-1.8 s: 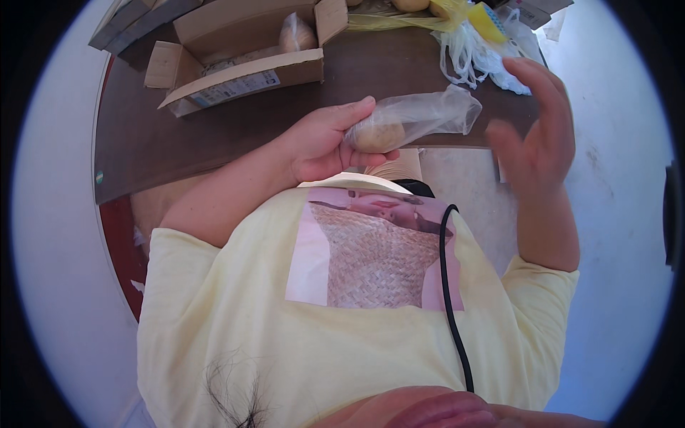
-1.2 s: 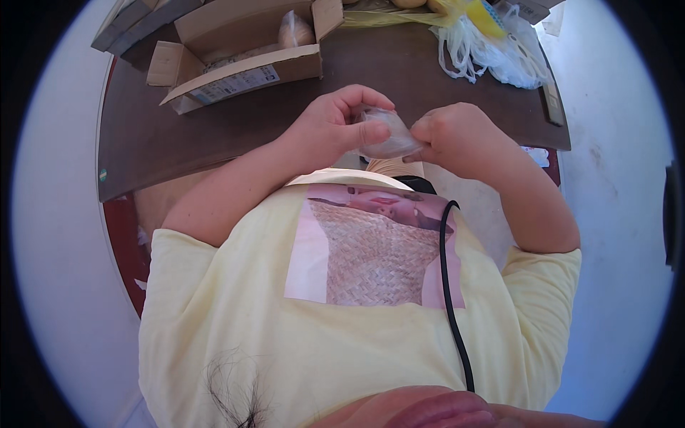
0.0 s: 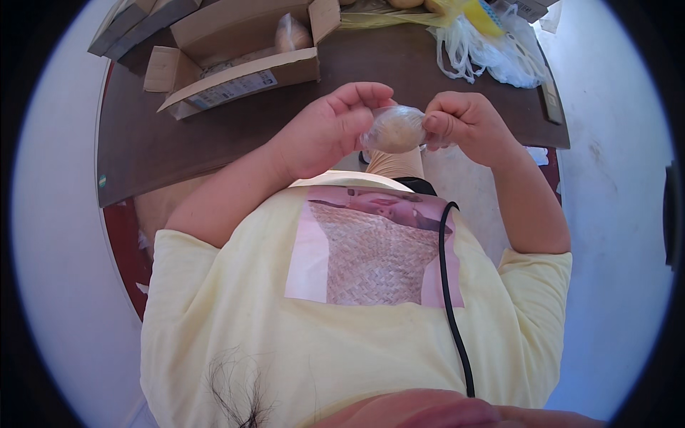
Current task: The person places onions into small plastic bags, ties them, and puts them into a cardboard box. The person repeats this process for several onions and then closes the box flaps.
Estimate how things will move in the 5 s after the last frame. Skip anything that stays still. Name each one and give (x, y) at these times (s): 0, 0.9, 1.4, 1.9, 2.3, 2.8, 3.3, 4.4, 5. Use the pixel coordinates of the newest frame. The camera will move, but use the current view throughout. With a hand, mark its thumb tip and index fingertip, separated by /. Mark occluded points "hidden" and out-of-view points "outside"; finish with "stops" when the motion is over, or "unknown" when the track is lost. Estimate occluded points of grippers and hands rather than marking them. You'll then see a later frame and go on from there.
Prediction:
round potato wrapped in clear plastic: (396, 129) (389, 164) (391, 115) (385, 93) (330, 33) (241, 46) (259, 59) (248, 59) (248, 59)
left hand: (372, 115)/(386, 93) (373, 158)/(408, 143) (377, 140)/(394, 84) (389, 118)/(366, 71) (312, 64)/(292, 1) (232, 47)/(246, 42) (255, 69)/(260, 61) (250, 39)/(256, 19) (474, 57)/(480, 54)
right hand: (420, 119)/(422, 131) (413, 141)/(405, 125) (428, 145)/(409, 99) (408, 117)/(398, 83) (377, 70)/(364, 22) (389, 57)/(377, 22) unknown

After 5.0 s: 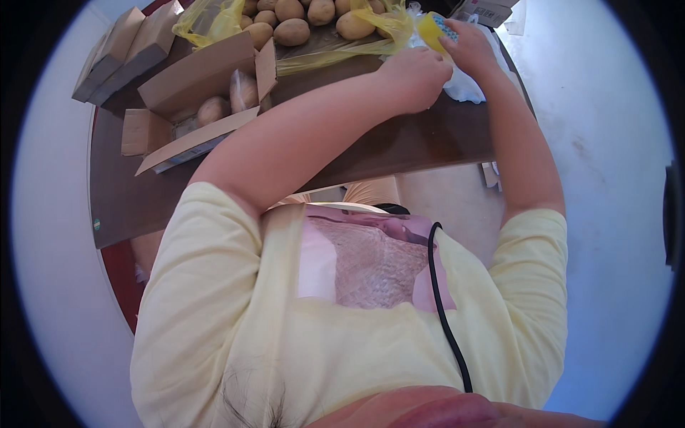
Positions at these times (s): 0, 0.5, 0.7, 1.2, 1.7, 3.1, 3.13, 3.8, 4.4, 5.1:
yellow tape roll: (437, 32) (440, 37) (444, 39) (444, 45) (441, 46) hidden hidden (423, 29) stops
thin clear plastic bag: hidden hidden hidden (408, 66) (404, 65) (407, 48) (410, 50) (366, 133) (359, 115) (370, 115)
left hand: (431, 80)/(439, 75) (394, 27)/(390, 26) (407, 18)/(407, 21) (397, 22)/(395, 22) (401, 24)/(391, 21) outside outside (326, 45)/(329, 49) (335, 56)/(340, 62) (352, 138)/(351, 103)
right hand: (443, 36)/(445, 25) (445, 48)/(444, 44) (447, 51)/(445, 47) (448, 56)/(447, 52) (447, 58)/(446, 54) (423, 56)/(424, 49) (422, 57)/(423, 48) (366, 189)/(385, 149) (388, 144)/(386, 108) (398, 105)/(395, 101)

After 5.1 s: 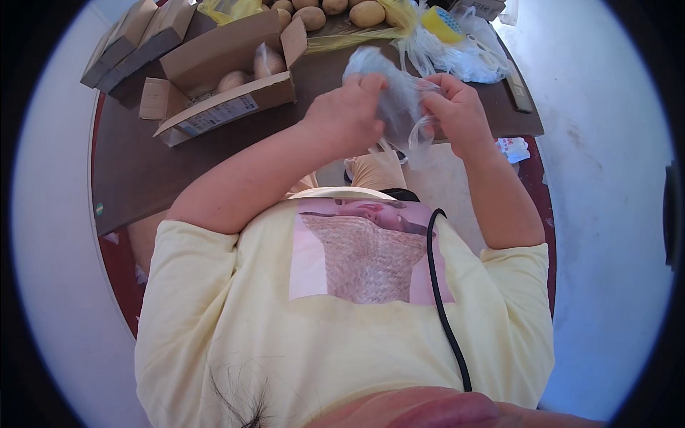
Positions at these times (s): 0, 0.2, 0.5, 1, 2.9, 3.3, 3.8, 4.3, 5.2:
thin clear plastic bag: (394, 98) (406, 99) (406, 91) (393, 74) (406, 96) (385, 120) (386, 112) (372, 92) (352, 75)
left hand: (375, 120)/(376, 86) (361, 103)/(361, 89) (405, 141)/(389, 124) (350, 90)/(353, 70) (248, 107)/(268, 141) (244, 72)/(269, 79) (289, 97)/(304, 103) (309, 90)/(330, 76) (333, 110)/(347, 86)
right hand: (422, 90)/(417, 87) (442, 88)/(439, 84) (437, 83)/(431, 77) (438, 115)/(433, 108) (563, 179)/(536, 206) (479, 158)/(470, 142) (443, 163)/(459, 75) (433, 119)/(420, 64) (320, 25)/(319, 21)

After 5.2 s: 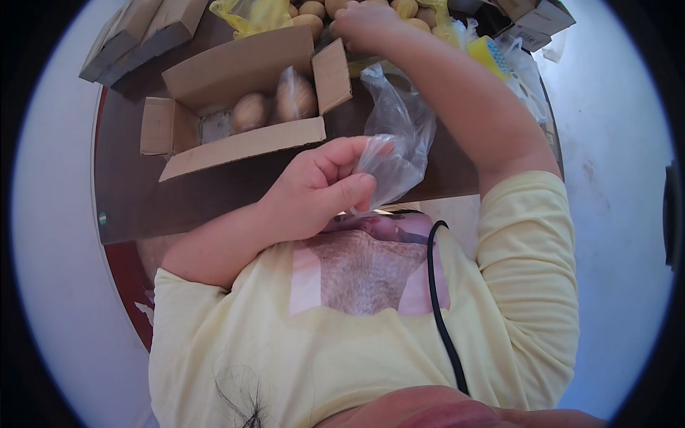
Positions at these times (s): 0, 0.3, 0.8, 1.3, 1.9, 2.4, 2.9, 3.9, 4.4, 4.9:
thin clear plastic bag: (396, 139) (406, 140) (397, 169) (417, 155) (444, 213) (454, 180) (414, 253) (415, 169) (451, 266) (456, 150)
brown potato: (362, 24) (424, 41) (402, 169) (404, 190) (448, 216) (422, 215) (389, 293) (431, 287) (452, 283) (462, 158)
left hand: (370, 184)/(387, 148) (367, 176)/(380, 138) (366, 190)/(368, 136) (335, 162)/(356, 111) (498, 137)/(510, 137) (399, 177)/(404, 130) (392, 261)/(426, 254) (420, 147)/(401, 140) (430, 270)/(454, 246) (423, 133)/(427, 113)
right hand: (354, 41)/(352, 35) (432, 46)/(408, 31) (418, 145)/(420, 108) (494, 79)/(491, 82) (462, 152)/(461, 74) (511, 183)/(482, 141) (459, 201)/(413, 157) (437, 205)/(436, 200) (481, 217)/(481, 209) (457, 185)/(429, 151)

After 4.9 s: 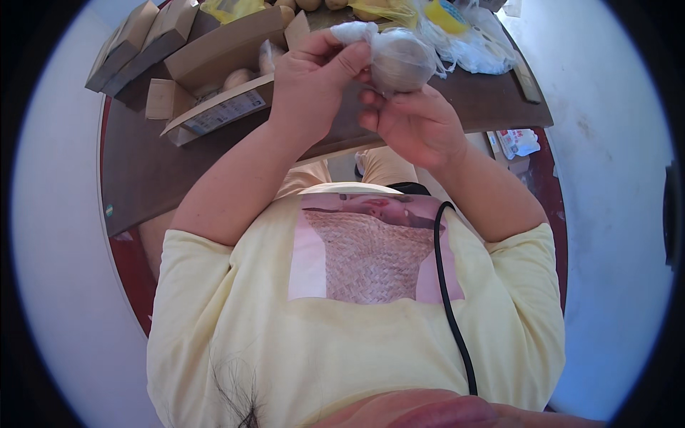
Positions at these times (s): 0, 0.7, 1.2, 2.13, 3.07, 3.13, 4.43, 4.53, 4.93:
round potato wrapped in clear plastic: (239, 79) hidden hidden (235, 88) (335, 91) (338, 92) hidden hidden hidden
long cardboard box with label: (227, 86) (227, 86) (227, 86) (235, 90) (335, 89) (338, 90) (289, 84) stops
thin clear plastic bag: (394, 57) (317, 23) (178, 69) (202, 96) hidden hidden (234, 96) (234, 97) (240, 92)
brown potato: (401, 62) (321, 24) (178, 71) (202, 97) hidden hidden (234, 96) (234, 98) (240, 93)
strip of clear packing tape: hidden hidden hidden hidden hidden hidden (178, 107) (173, 106) (159, 112)
left hand: (360, 46)/(364, 36) (290, 32)/(280, 8) (184, 60)/(193, 56) (205, 97)/(204, 89) (293, 101)/(298, 92) (297, 98)/(302, 89) (173, 120)/(172, 114) (154, 120)/(154, 113) (141, 135)/(150, 109)
right hand: (403, 83)/(373, 65) (340, 31)/(316, 34) (192, 88)/(200, 87) (258, 87)/(234, 82) (381, 97)/(342, 96) (382, 96)/(345, 96) (287, 114)/(259, 124) (287, 114)/(261, 125) (294, 106)/(266, 118)

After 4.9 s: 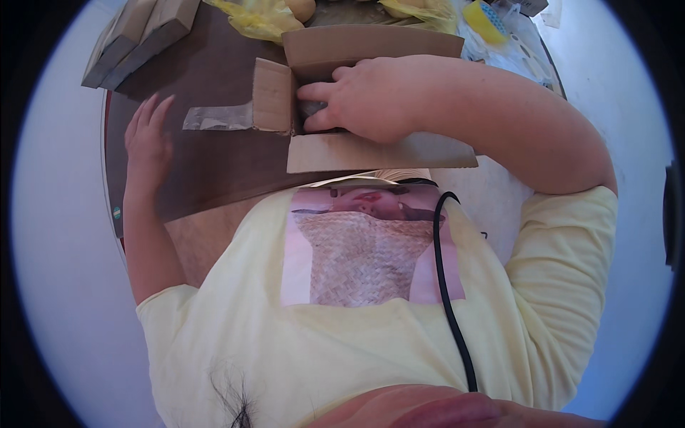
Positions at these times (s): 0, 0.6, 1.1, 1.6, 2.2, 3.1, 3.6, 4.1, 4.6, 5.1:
oblong potato wrapped in clear plastic: hidden (416, 108) (414, 106) (411, 109) (402, 111) (406, 95) stops
long cardboard box with label: (377, 106) (377, 106) (377, 106) (377, 106) (377, 106) (373, 96) (364, 93) stops
thin clear plastic bag: (311, 107) hidden hidden hidden (332, 100) (332, 100) (332, 100) (332, 100) hidden hidden
brown potato: (311, 108) hidden hidden hidden (332, 101) (332, 101) (332, 101) (332, 101) hidden hidden
left hand: (164, 127)/(174, 98) (333, 97)/(347, 88) (362, 111)/(370, 102) (354, 115)/(379, 100) (232, 95)/(231, 86) (298, 115)/(312, 102) (286, 113)/(303, 105) (286, 132)/(284, 115) (290, 105)/(285, 89) (322, 133)/(325, 113)
right hand: (358, 118)/(321, 123) (424, 94)/(414, 83) (428, 102)/(432, 91) (427, 112)/(426, 95) (409, 103)/(388, 85) (449, 83)/(434, 42) (424, 95)/(405, 44) (446, 133)/(450, 106) (446, 105)/(452, 94) (449, 106)/(447, 101)

